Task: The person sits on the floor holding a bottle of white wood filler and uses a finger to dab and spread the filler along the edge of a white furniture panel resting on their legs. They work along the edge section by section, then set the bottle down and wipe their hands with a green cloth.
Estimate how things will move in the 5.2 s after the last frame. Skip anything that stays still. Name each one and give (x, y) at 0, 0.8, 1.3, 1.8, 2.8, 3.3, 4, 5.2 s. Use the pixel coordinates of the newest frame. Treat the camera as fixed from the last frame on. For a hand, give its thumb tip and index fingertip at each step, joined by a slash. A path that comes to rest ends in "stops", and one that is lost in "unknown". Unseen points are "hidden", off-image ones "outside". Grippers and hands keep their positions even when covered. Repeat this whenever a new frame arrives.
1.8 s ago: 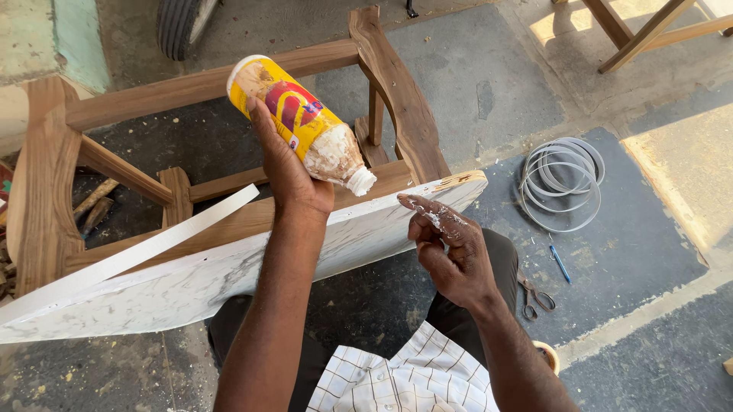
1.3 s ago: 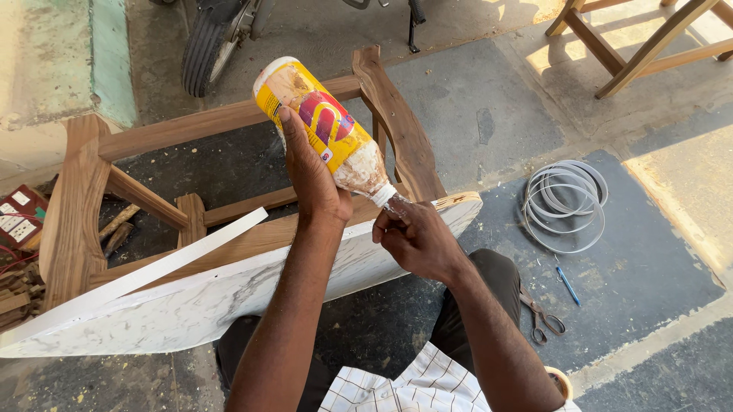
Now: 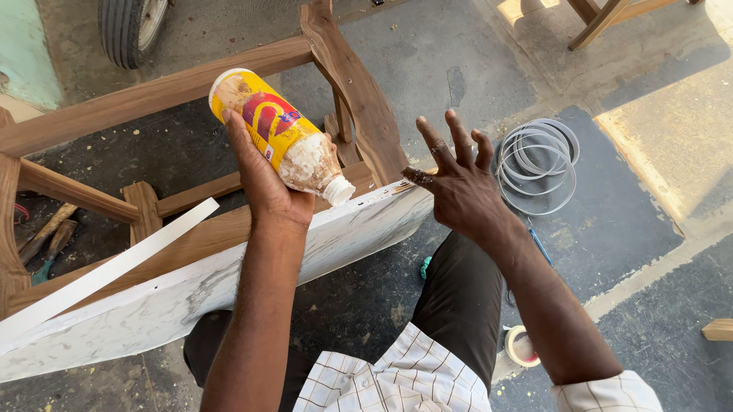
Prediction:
filler bottle with yellow label: (277, 134) (277, 134) (279, 135) (277, 139) (295, 105) (308, 120) (285, 129) (260, 134)
left hand: (221, 118)/(263, 101) (218, 118)/(262, 105) (224, 121)/(260, 108) (221, 125)/(266, 112) (250, 103)/(281, 80) (251, 109)/(285, 91) (229, 120)/(267, 101) (196, 129)/(244, 108)
right hand: (453, 192)/(411, 177) (429, 233)/(409, 182) (423, 227)/(411, 197) (420, 229)/(404, 187) (356, 231)/(344, 215) (435, 239)/(409, 181) (429, 223)/(412, 194) (390, 240)/(381, 196)

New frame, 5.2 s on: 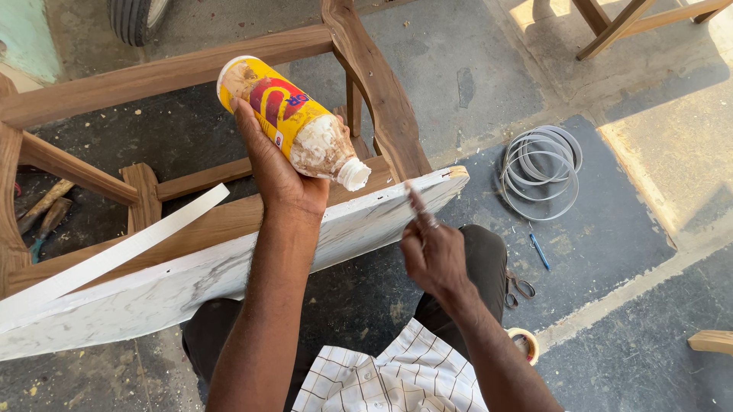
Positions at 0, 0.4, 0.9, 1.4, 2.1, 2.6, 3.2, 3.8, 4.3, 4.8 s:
filler bottle with yellow label: (290, 120) (277, 122) (271, 124) (242, 128) (219, 135) (217, 136) (210, 133) (315, 105) (317, 91) (308, 115)
left hand: (231, 110)/(273, 93) (219, 112)/(262, 89) (206, 116)/(252, 90) (177, 122)/(229, 96) (142, 130)/(204, 106) (139, 132)/(200, 108) (132, 126)/(198, 102) (258, 82)/(298, 69) (271, 92)/(292, 70) (262, 104)/(282, 89)
right hand: (409, 234)/(402, 190) (381, 233)/(378, 210) (356, 252)/(353, 233) (395, 239)/(364, 196) (279, 271)/(288, 221) (353, 224)/(384, 177) (444, 210)/(454, 184) (410, 233)/(380, 192) (425, 236)/(414, 234) (483, 205)/(441, 173)

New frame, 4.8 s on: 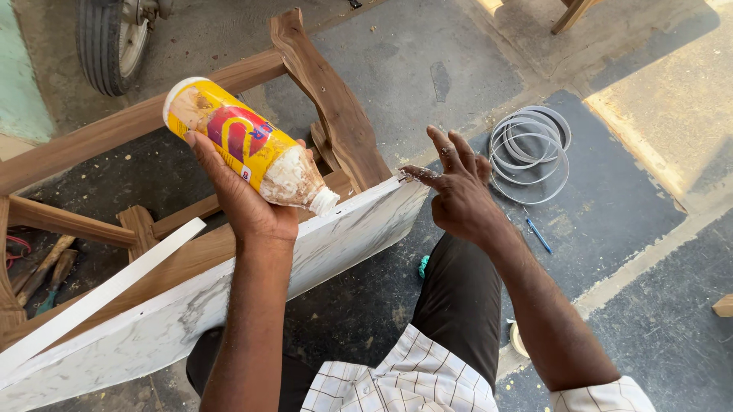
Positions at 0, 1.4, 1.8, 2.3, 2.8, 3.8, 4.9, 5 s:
filler bottle with yellow label: (245, 144) (277, 149) (300, 139) (300, 134) (298, 134) (289, 142) (279, 150) (279, 150)
left hand: (184, 144)/(220, 121) (230, 144)/(259, 125) (260, 127)/(288, 121) (265, 125)/(289, 116) (260, 123)/(280, 114) (244, 133)/(273, 117) (230, 147)/(267, 125) (232, 147)/(265, 126)
right hand: (449, 202)/(402, 176) (453, 182)/(396, 170) (426, 156)/(388, 154) (438, 226)/(414, 193) (428, 220)/(402, 180) (390, 223)/(374, 190) (425, 193)/(398, 176) (427, 199)/(402, 178)

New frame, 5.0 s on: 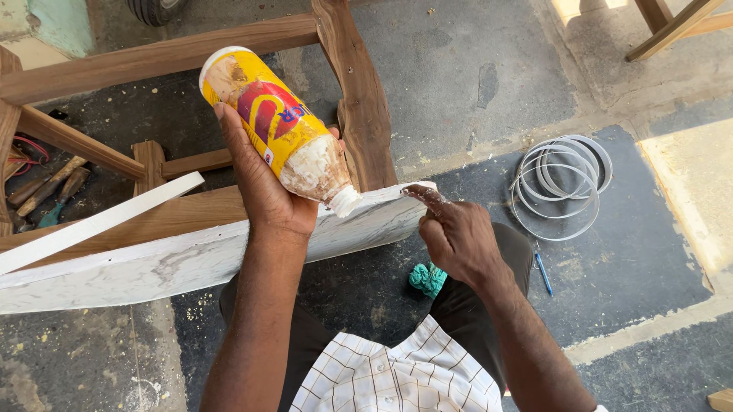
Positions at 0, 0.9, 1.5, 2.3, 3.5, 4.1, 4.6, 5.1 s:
filler bottle with yellow label: (276, 128) (283, 127) (281, 128) (284, 119) (298, 118) (284, 123) (276, 125) (295, 121)
left hand: (213, 114)/(269, 96) (219, 113)/(272, 94) (217, 113)/(274, 95) (221, 112)/(269, 89) (232, 111)/(291, 88) (220, 113)/(272, 89) (209, 111)/(273, 93) (238, 107)/(283, 88)
right hand: (435, 222)/(414, 190) (429, 229)/(423, 220) (430, 226)/(420, 198) (443, 250)/(420, 196) (413, 246)/(422, 191) (394, 241)/(388, 234) (396, 250)/(387, 250) (424, 234)/(416, 220)

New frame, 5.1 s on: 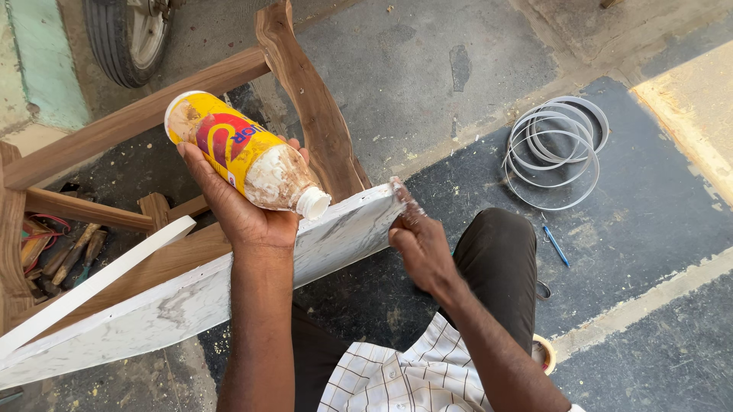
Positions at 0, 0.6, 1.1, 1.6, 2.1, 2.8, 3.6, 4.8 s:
filler bottle with yellow label: (242, 151) (265, 129) (292, 111) (287, 127) (287, 135) (284, 139) (289, 140) (297, 138)
left hand: (175, 153)/(226, 121) (202, 128)/(251, 103) (232, 114)/(265, 88) (232, 120)/(286, 99) (241, 123)/(279, 109) (244, 122)/(284, 118) (251, 120)/(287, 119) (258, 117)/(294, 114)
right hand: (402, 232)/(395, 218) (401, 251)/(363, 190) (367, 237)/(348, 224) (439, 227)/(418, 186) (417, 218)/(408, 209) (426, 218)/(407, 180) (420, 226)/(405, 222) (420, 227)/(404, 196)

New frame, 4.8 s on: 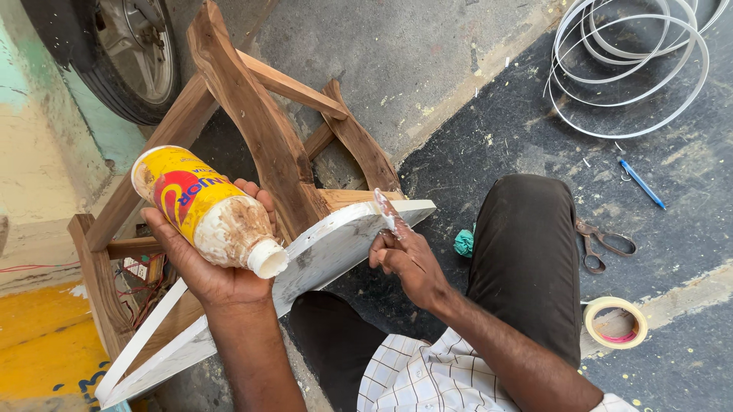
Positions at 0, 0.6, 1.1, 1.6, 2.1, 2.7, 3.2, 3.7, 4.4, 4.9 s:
filler bottle with yellow label: (205, 208) (190, 218) (174, 232) (160, 258) (148, 271) (124, 297) (136, 286) (133, 283) (116, 308) (113, 316)
left hand: (136, 218)/(199, 176) (121, 232)/(196, 186) (103, 249)/(177, 199) (93, 283)/(162, 230) (84, 297)/(147, 240) (56, 329)/(117, 266) (70, 316)/(134, 255) (66, 314)/(132, 253) (52, 339)/(110, 276) (50, 345)/(100, 284)
right hand: (382, 265)/(371, 216) (381, 230)/(366, 232) (358, 259)/(341, 250) (370, 284)/(365, 279) (316, 293)/(307, 241) (320, 270)/(327, 248) (358, 242)/(361, 263) (369, 224)/(371, 250) (321, 264)/(344, 249) (296, 285)/(311, 225)

